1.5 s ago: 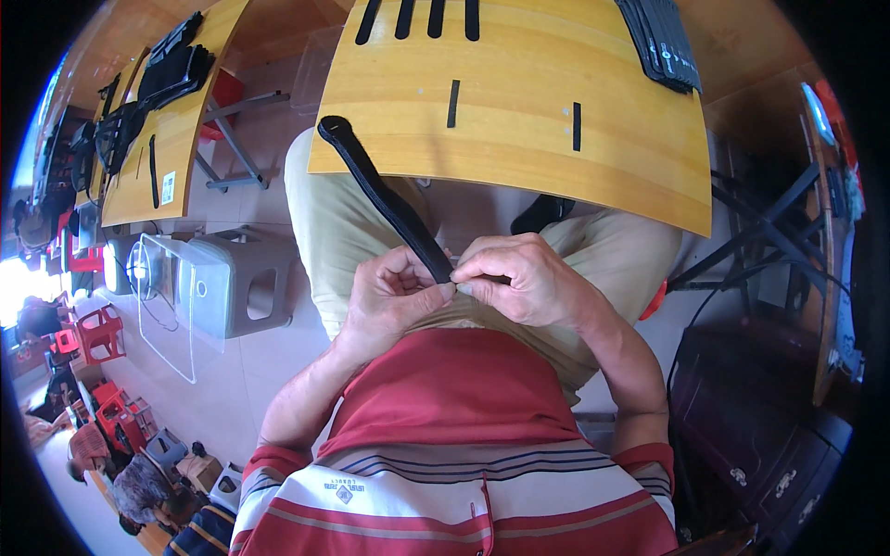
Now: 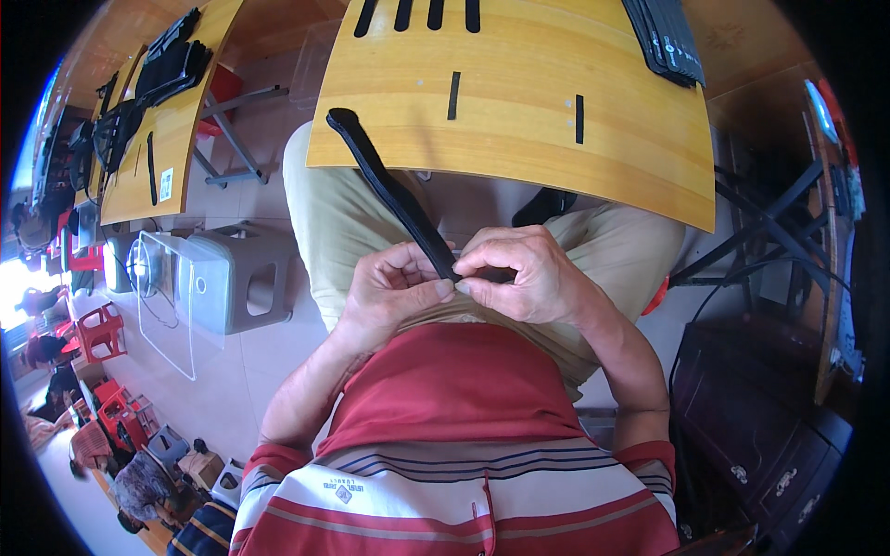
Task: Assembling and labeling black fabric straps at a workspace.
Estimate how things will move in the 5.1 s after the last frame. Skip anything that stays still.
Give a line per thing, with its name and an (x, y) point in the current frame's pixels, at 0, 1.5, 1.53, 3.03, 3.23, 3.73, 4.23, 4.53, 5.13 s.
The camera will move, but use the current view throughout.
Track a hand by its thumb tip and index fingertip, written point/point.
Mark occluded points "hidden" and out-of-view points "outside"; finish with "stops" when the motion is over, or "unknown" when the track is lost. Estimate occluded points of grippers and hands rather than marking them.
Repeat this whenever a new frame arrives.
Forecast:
stack of black hook-and-loop straps: (396, 197) (388, 201) (387, 201) (389, 206) (411, 218) (393, 226) (382, 224) (381, 227) (398, 232)
left hand: (443, 287)/(450, 249) (444, 286)/(450, 255) (444, 286)/(450, 256) (450, 286)/(450, 277) (452, 299)/(457, 280) (451, 305)/(458, 282) (449, 299)/(449, 284) (450, 303)/(448, 287) (452, 305)/(445, 294)
right hand: (467, 284)/(464, 270) (469, 287)/(465, 273) (469, 287)/(465, 274) (469, 278)/(476, 272) (481, 267)/(486, 263) (472, 298)/(461, 279) (467, 297)/(458, 283) (468, 300)/(461, 287) (465, 302)/(471, 297)

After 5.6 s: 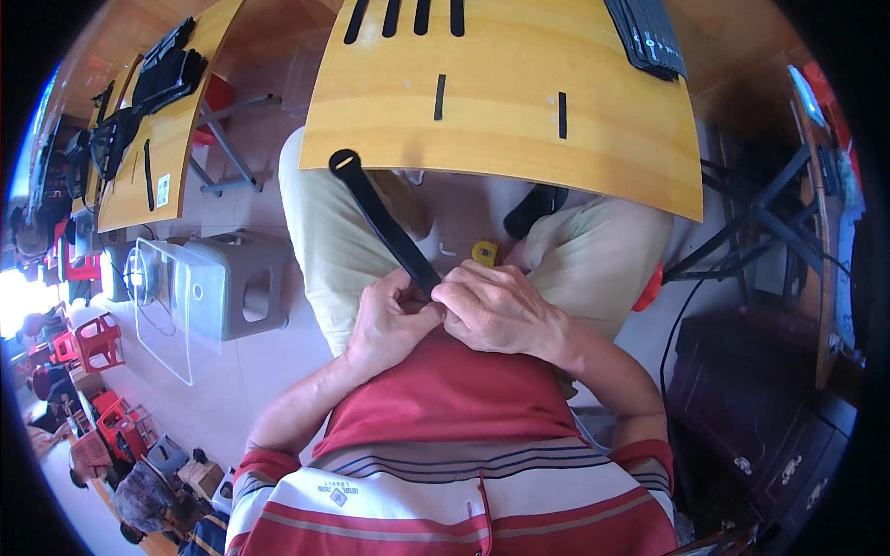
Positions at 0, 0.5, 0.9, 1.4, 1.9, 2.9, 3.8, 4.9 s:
stack of black hook-and-loop straps: (388, 228) (380, 227) (385, 229) (396, 225) (410, 225) (411, 227) (437, 196) (399, 236)
black strap with slotted head: hidden hidden hidden hidden hidden hidden (433, 181) (520, 6)
left hand: (439, 305)/(434, 291) (441, 299)/(437, 286) (442, 305)/(440, 290) (444, 301)/(440, 289) (436, 311)/(436, 294) (432, 314)/(435, 299) (441, 295)/(444, 295) (383, 325)/(392, 319)
right hand: (450, 303)/(448, 296) (456, 298)/(448, 281) (455, 303)/(451, 289) (461, 299)/(461, 293) (462, 309)/(461, 303) (448, 306)/(453, 300) (438, 301)/(443, 284) (528, 32)/(533, 31)

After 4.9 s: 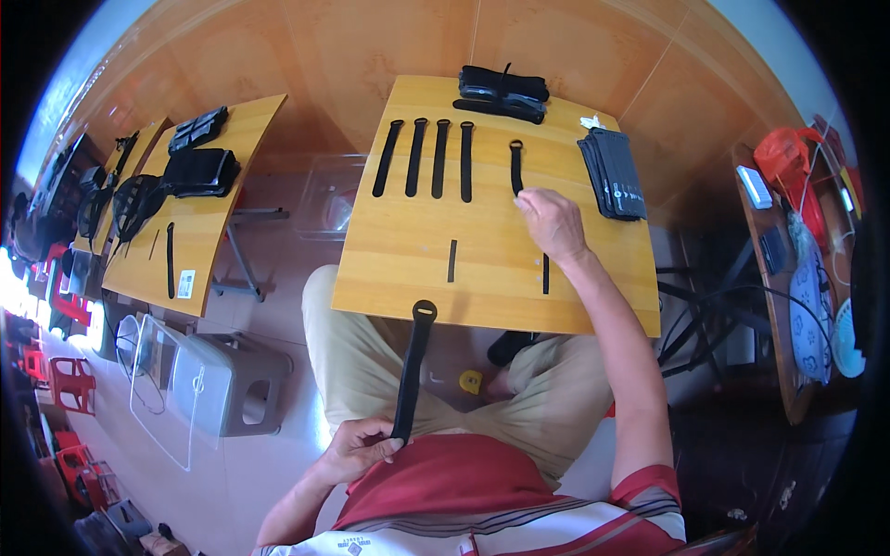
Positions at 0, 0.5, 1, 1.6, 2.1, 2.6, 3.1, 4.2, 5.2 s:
stack of black hook-and-loop straps: (412, 373) (412, 364) (414, 358) (418, 348) (432, 323) (423, 347) (386, 337) (398, 324) (405, 328)
black strap with slotted head: (516, 178) (507, 183) (486, 167) stops
left hand: (398, 444)/(405, 439) (402, 435)/(407, 430) (404, 431)/(410, 424) (407, 423)/(415, 417) (433, 404)/(441, 392) (425, 427)/(441, 416) (419, 409)/(421, 391) (432, 406)/(427, 400) (437, 407)/(433, 400)
right hand: (520, 199)/(523, 196) (510, 201)/(512, 191) (488, 187)/(492, 173) (494, 180)/(498, 169) (436, 359)/(430, 336) (436, 381)/(423, 362) (435, 415)/(435, 399) (448, 409)/(452, 394) (454, 404)/(453, 392)

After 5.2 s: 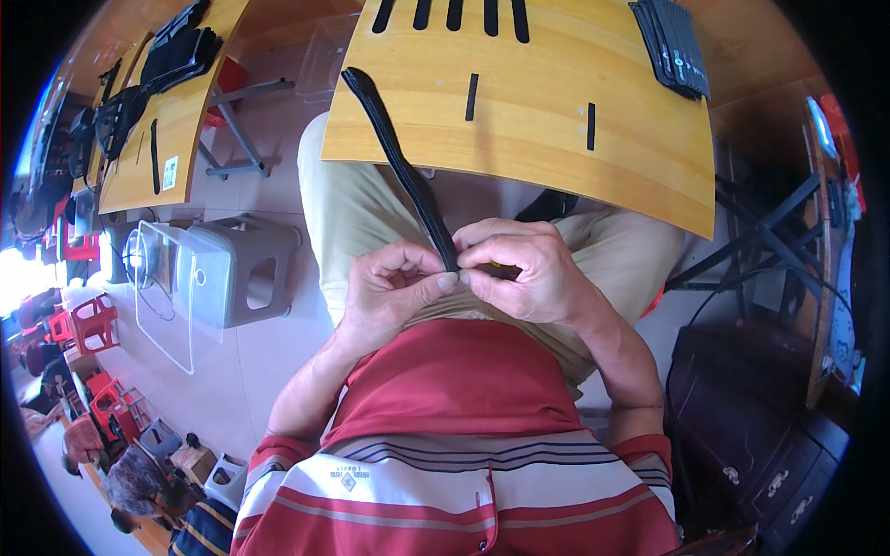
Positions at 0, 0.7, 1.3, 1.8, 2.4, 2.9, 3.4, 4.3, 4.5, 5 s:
stack of black hook-and-loop straps: (409, 175) (400, 180) (397, 184) (402, 190) (400, 187) (400, 181) (401, 185) (435, 198) (436, 186) (428, 190)
left hand: (447, 279)/(443, 271) (448, 278)/(444, 270) (452, 282)/(444, 273) (455, 285)/(450, 277) (450, 281)/(439, 267) (440, 279)/(427, 263) (445, 277)/(438, 249) (443, 304)/(443, 291) (441, 290)/(440, 280) (444, 288)/(444, 280)
right hand: (469, 277)/(468, 261) (472, 277)/(471, 264) (476, 277)/(470, 265) (476, 284)/(474, 274) (466, 279)/(466, 271) (461, 279)/(459, 267) (462, 282)/(461, 265) (472, 307)/(472, 296) (456, 305)/(459, 283) (470, 272)/(471, 263)

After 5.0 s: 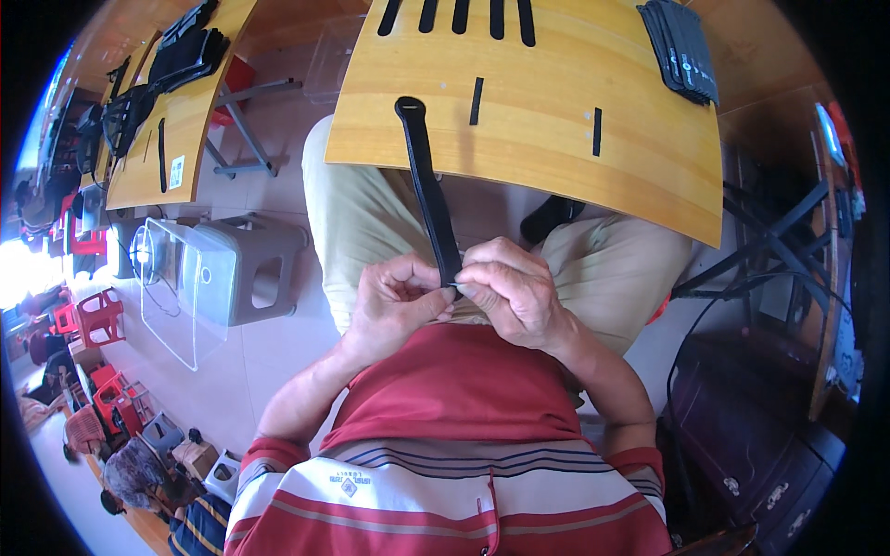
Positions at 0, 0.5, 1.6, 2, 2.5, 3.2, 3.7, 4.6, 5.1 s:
stack of black hook-and-loop straps: (430, 195) (454, 216) (419, 246) (422, 235) (421, 228) (426, 222) (436, 187) (416, 189) (390, 192)
black strap with slotted head: (430, 192) (456, 201) (598, 0) (574, 27) (571, 27) (547, 17) stops
left hand: (445, 294)/(444, 286) (454, 301)/(462, 284) (417, 327)/(414, 328) (422, 321)/(418, 321) (423, 315)/(421, 315) (426, 306)/(424, 307) (441, 280)/(436, 277) (438, 296)/(440, 272) (436, 291)/(436, 282)
right hand: (470, 278)/(472, 270) (464, 285)/(474, 271) (620, 18)/(620, 19) (568, 54)/(573, 52) (560, 54)/(570, 41) (547, 46)/(552, 29) (489, 198)/(493, 179) (460, 258)/(453, 246) (463, 297)/(459, 276)

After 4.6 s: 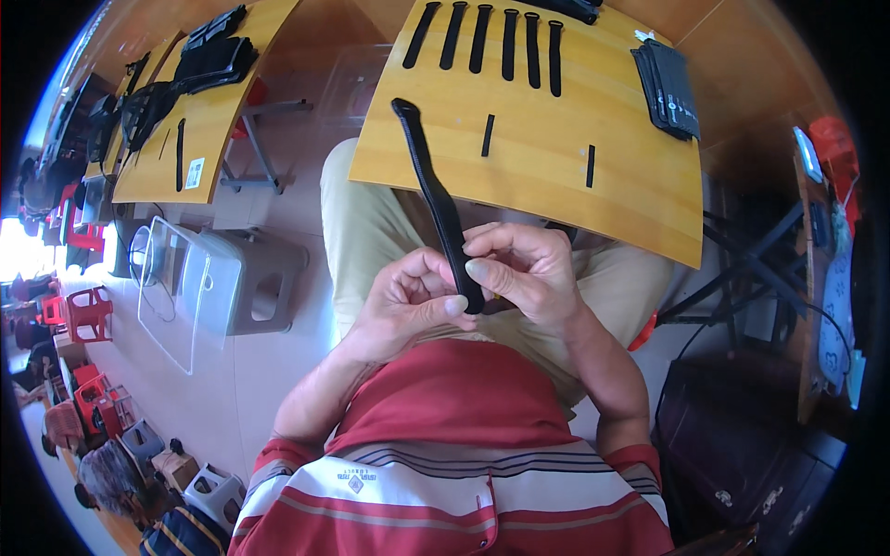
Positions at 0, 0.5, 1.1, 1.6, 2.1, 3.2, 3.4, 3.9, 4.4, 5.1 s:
stack of black hook-and-loop straps: (441, 206) (415, 208) (398, 215) (390, 218) (384, 221) (403, 221) (400, 221) (410, 215) (412, 221) (415, 212)
right hand: (476, 266)/(470, 257) (475, 304)/(473, 284) (468, 301)/(468, 291) (469, 295)/(466, 283) (470, 291)/(467, 279) (466, 274)/(460, 272) (462, 275)/(457, 273) stops

